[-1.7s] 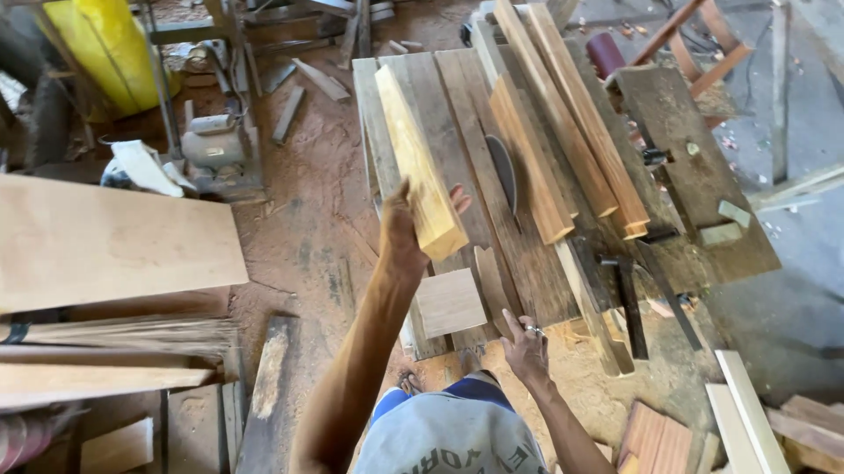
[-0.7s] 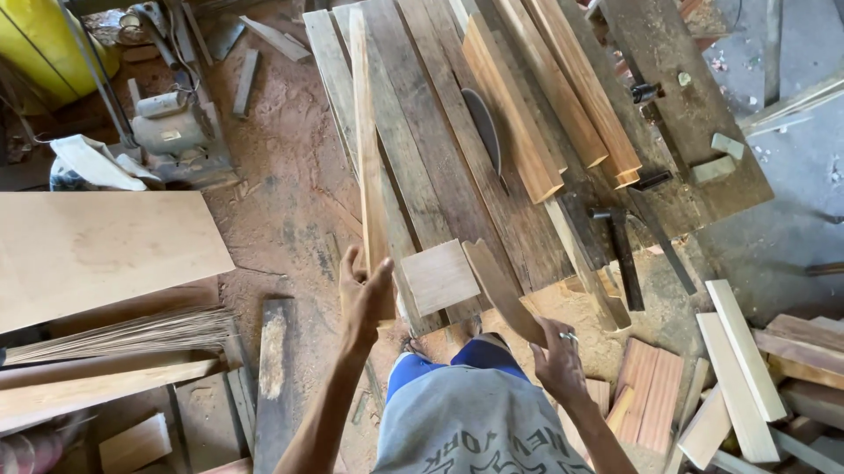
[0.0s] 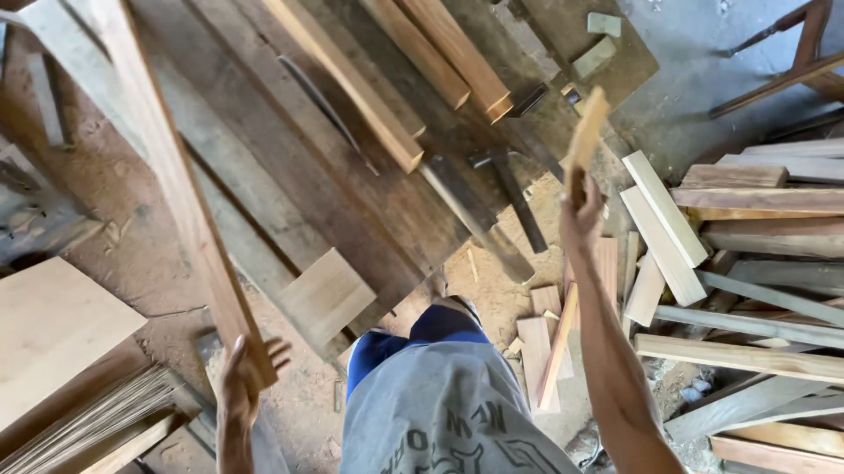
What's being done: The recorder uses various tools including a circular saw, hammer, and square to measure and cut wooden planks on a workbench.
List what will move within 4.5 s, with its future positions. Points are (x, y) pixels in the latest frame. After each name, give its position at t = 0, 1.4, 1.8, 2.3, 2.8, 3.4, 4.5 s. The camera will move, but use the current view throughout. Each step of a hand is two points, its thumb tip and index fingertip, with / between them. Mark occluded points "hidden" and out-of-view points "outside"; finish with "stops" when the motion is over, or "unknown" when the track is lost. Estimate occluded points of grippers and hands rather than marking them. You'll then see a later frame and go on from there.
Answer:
long planed wooden plank: (178, 178) (298, 260) (319, 270) (328, 273) (329, 275) (324, 272) (265, 242)
curved wooden push stick: (584, 142) (427, 150) stops
metal try square with black handle: (543, 147) (528, 239) (486, 286) (488, 288) (487, 287) (486, 282) (556, 172)
left hand: (241, 337)/(265, 329) (359, 362)/(382, 323) (364, 371)/(391, 330) (373, 370)/(397, 331) (374, 372)/(397, 334) (375, 371)/(396, 337) (343, 339)/(323, 341)
right hand: (567, 193)/(583, 173) (576, 234)/(559, 232) (482, 291)/(473, 294) (482, 296)/(472, 297) (481, 296)/(470, 298) (474, 297)/(465, 299) (545, 182)/(542, 189)

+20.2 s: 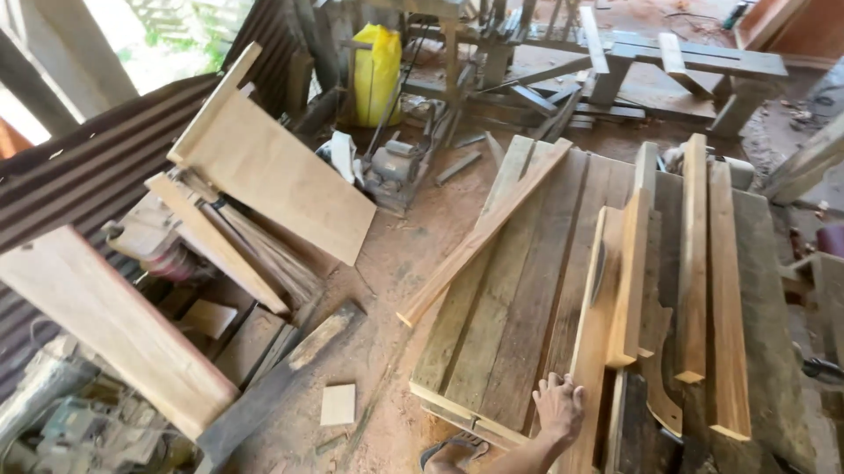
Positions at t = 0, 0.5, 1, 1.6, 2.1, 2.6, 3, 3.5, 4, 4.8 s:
wide wooden plank: (593, 336) (589, 331) (589, 355) (574, 350) (573, 340) (576, 314) (575, 307) (577, 294) (582, 278) (596, 287)
left hand: (583, 389)/(570, 381) (583, 365)/(570, 355) (575, 390)/(582, 390) (568, 366)/(556, 357) (566, 355)/(555, 348) (562, 367)/(550, 359) (561, 356)/(550, 349) (559, 362)/(548, 356) (562, 353)/(551, 346) (544, 419)/(562, 387)

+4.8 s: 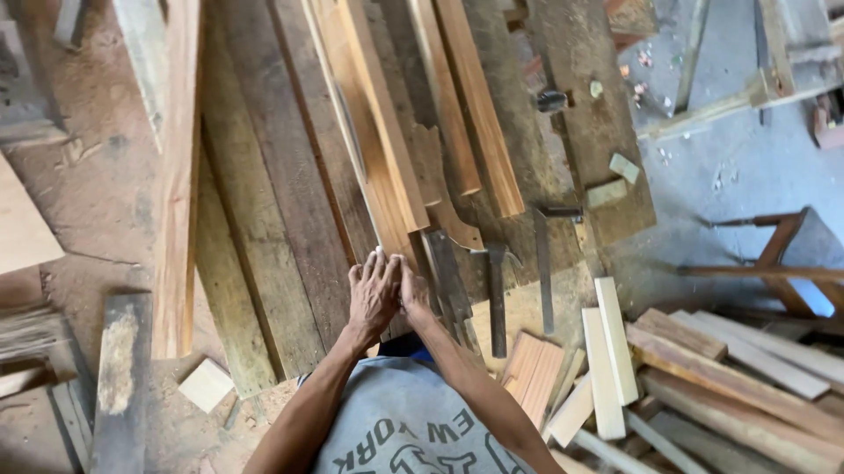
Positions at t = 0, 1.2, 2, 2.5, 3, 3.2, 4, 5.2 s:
wide wooden plank: (356, 112) (354, 116) (353, 132) (343, 116) (334, 96) (331, 90) (319, 66) (319, 10)
curved wooden push stick: (439, 198) (464, 207) (438, 309) (432, 296) (423, 274) (416, 266) (404, 240) (399, 158)
left hand: (396, 290)/(393, 254) (398, 272)/(391, 247) (401, 255)/(388, 231) (394, 246)/(386, 223) (382, 225)/(380, 225) (376, 222)/(380, 220) (284, 215)/(283, 207) (281, 86)/(277, 79)
right hand: (407, 252)/(392, 272) (474, 260)/(490, 234) (462, 365)/(464, 334) (450, 348)/(454, 315) (437, 321)/(442, 289) (431, 310)/(436, 279) (418, 288)/(421, 255) (415, 190)/(421, 161)

